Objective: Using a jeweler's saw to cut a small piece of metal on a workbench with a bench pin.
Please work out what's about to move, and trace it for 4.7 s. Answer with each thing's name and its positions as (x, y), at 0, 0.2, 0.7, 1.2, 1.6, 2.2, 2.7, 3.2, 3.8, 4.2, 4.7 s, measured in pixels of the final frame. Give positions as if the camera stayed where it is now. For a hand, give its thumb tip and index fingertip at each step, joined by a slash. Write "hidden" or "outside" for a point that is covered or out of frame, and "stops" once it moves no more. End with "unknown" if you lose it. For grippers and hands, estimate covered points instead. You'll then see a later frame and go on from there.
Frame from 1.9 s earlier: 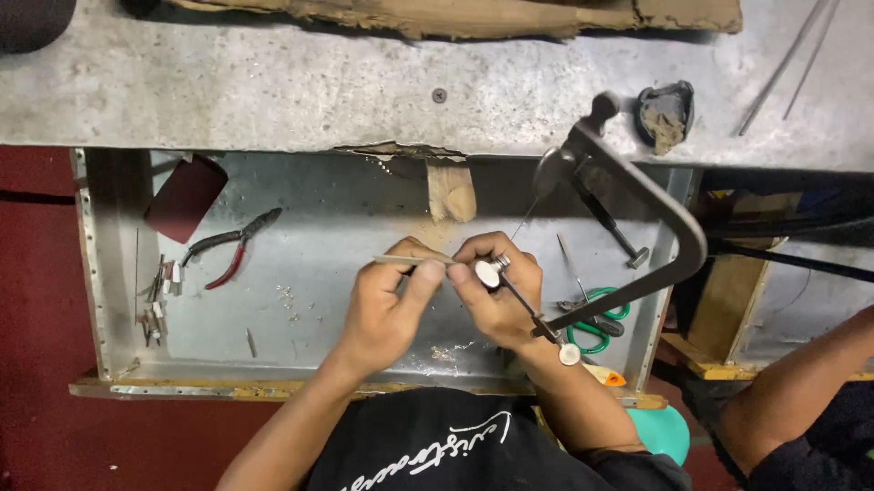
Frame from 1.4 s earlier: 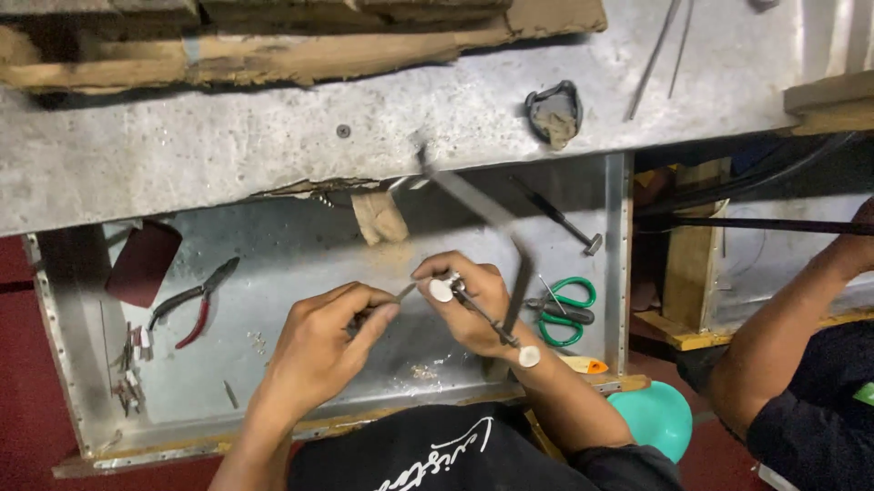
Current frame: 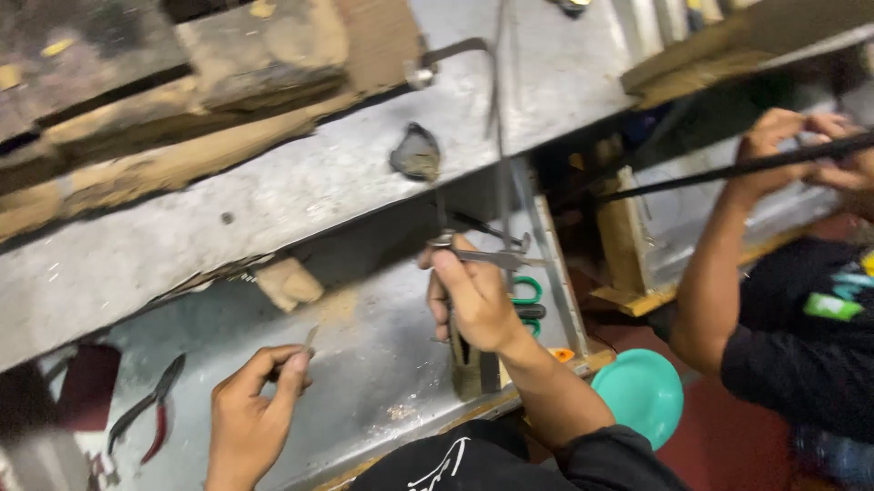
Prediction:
jeweler's saw: (485, 205) (485, 204) (485, 211) (335, 337) (394, 278) (390, 286) (336, 291) (330, 293) (351, 288) (362, 285) (375, 299)
thin metal strip: (309, 344) (303, 351) (291, 340) (298, 344) (305, 349) (272, 320) (277, 319) (291, 318) stops
left hand: (300, 360)/(307, 358) (296, 356)/(305, 356) (284, 345)/(296, 350) (293, 354)/(306, 350) (302, 352)/(311, 364) (264, 318)/(288, 322) (271, 320)/(294, 328) (291, 321)/(306, 315) stops
right hand: (442, 254)/(424, 270) (440, 254)/(423, 269) (438, 259)/(420, 271) (353, 335)/(378, 337) (377, 327)/(361, 310) (361, 321)/(358, 326) (335, 308)/(353, 322) (324, 314)/(342, 323) (325, 310)/(345, 318) (343, 306)/(358, 315) (357, 320)/(368, 329)

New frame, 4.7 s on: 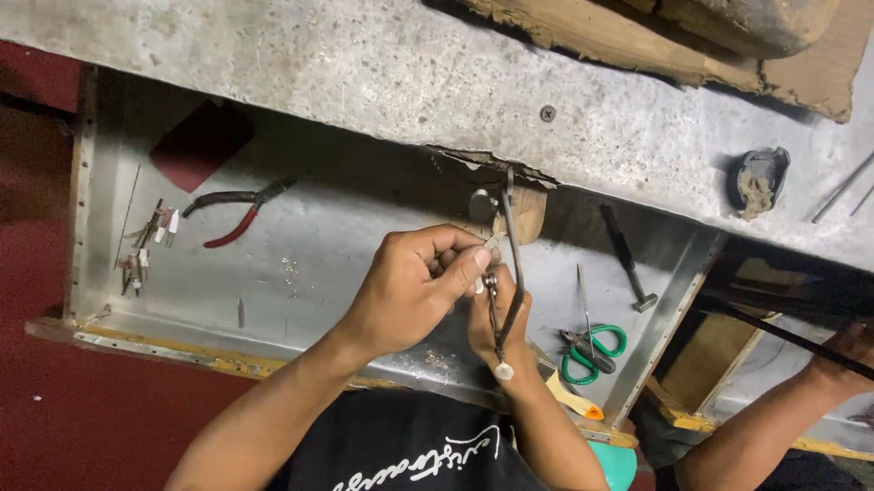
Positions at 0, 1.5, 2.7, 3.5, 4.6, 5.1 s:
jeweler's saw: (512, 270) (482, 268) (507, 269) (520, 257) (526, 253) (510, 270)
left hand: (481, 254)/(491, 260) (485, 250)/(493, 263) (492, 222)/(493, 265) stops
right hand: (486, 277)/(482, 289) (478, 254)/(489, 270) (491, 258)/(484, 282) (484, 250)/(490, 276) (482, 237)/(492, 272) (484, 266)/(486, 286)

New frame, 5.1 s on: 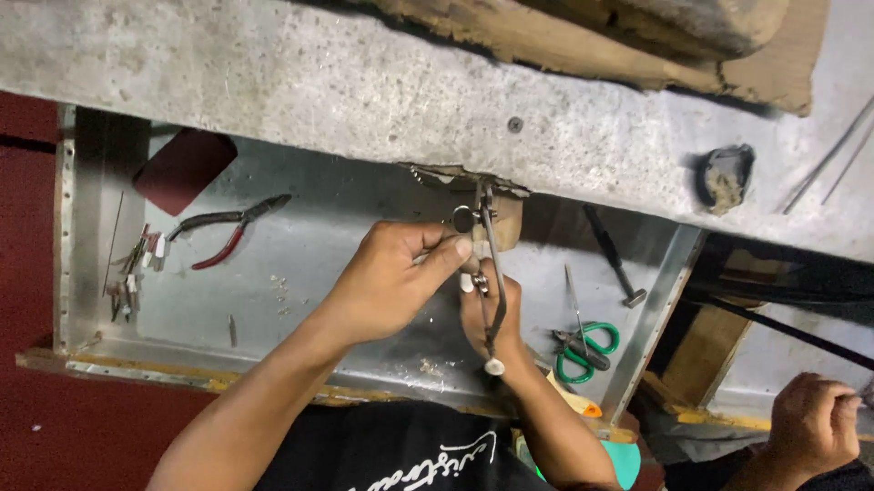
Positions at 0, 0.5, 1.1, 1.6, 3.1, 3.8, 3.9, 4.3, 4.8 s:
jeweler's saw: (496, 273) (495, 278) (495, 277) (511, 258) (511, 266) (511, 275) (502, 273) (505, 272) (521, 268)
thin metal strip: (453, 251) (438, 257) (434, 254) (440, 252) (442, 250) (468, 255) (449, 254) (449, 251) (450, 246)
left hand: (469, 235)/(481, 266) (461, 251)/(468, 262) (463, 242)/(463, 252) (468, 236)/(458, 263) (467, 237)/(460, 265) (463, 265)/(447, 261) (453, 263)/(446, 275) (456, 246)/(456, 276) (460, 239)/(461, 266)
right hand: (470, 270)/(473, 290) (468, 276)/(470, 299) (468, 277)/(471, 300) (474, 253)/(476, 281) (475, 254)/(479, 271) (471, 271)/(472, 306) (471, 269)/(475, 302) (475, 264)/(476, 291) (468, 262)/(477, 284)

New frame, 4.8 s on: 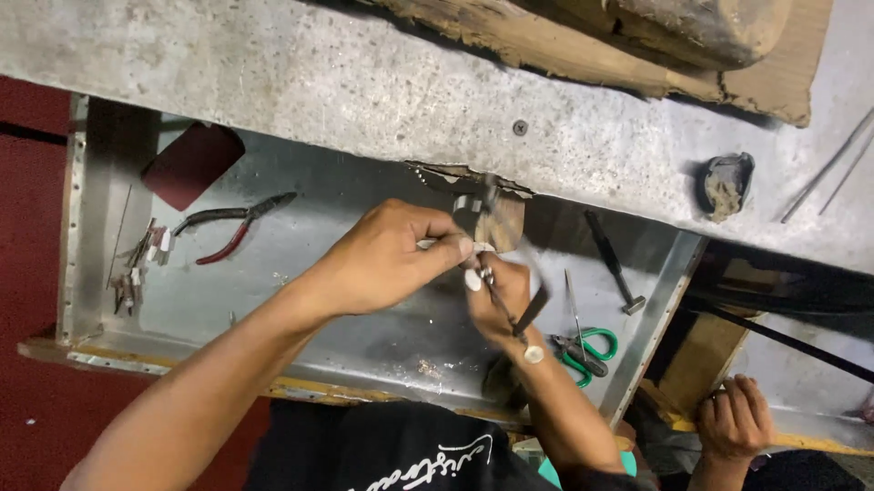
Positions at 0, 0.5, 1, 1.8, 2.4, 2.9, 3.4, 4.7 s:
jeweler's saw: (523, 270) (538, 249) (520, 256) (524, 267) (518, 274) (522, 278) (508, 278) (513, 269)
right hand: (471, 263)/(479, 286) (465, 246)/(491, 286) (467, 241)/(470, 270) (480, 260)/(483, 284) (476, 262)/(480, 278) (482, 263)/(494, 293) (473, 276)/(483, 305) (470, 263)/(475, 288)

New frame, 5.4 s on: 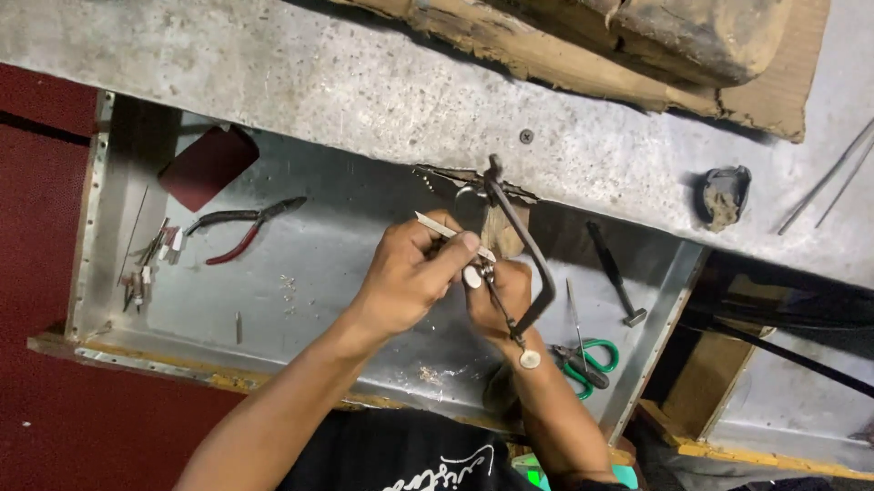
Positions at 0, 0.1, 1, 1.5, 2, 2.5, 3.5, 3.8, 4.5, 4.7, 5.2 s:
jeweler's saw: (533, 259) (508, 273) (512, 292) (517, 281) (513, 265) (493, 292) (483, 262) (498, 293) (502, 298) (473, 260) (491, 282)
right hand: (474, 257)/(480, 291) (477, 264)/(478, 284) (482, 291)/(486, 317) (472, 268)/(475, 292) (465, 253)/(470, 280) (479, 289)/(479, 306) (482, 264)/(492, 292) (485, 286)/(485, 314) (492, 292)/(491, 324) (477, 257)/(491, 284) (482, 276)/(486, 291)

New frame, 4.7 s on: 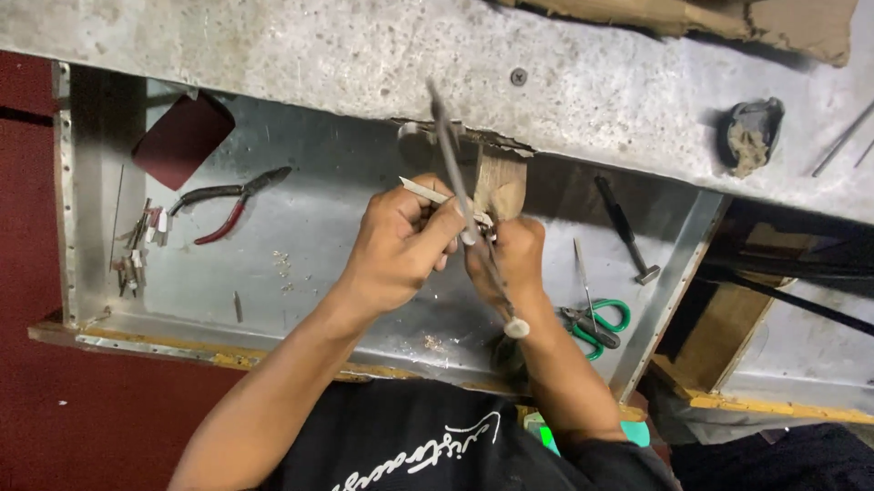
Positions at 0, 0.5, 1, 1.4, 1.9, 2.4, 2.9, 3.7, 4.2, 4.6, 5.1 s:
jeweler's saw: (470, 225) (490, 247) (505, 264) (503, 266) (487, 243) (463, 236) (474, 242) (466, 240) (484, 254) (485, 252) (498, 265)
right hand: (474, 221)/(490, 249) (481, 241)/(486, 256) (497, 254)/(493, 290) (490, 258)/(493, 287) (477, 240)/(488, 267) (475, 238)/(496, 253) (480, 237)/(489, 259) (492, 224)/(497, 249) (489, 243)/(496, 273) (489, 243)/(494, 271) (493, 260)/(499, 284)

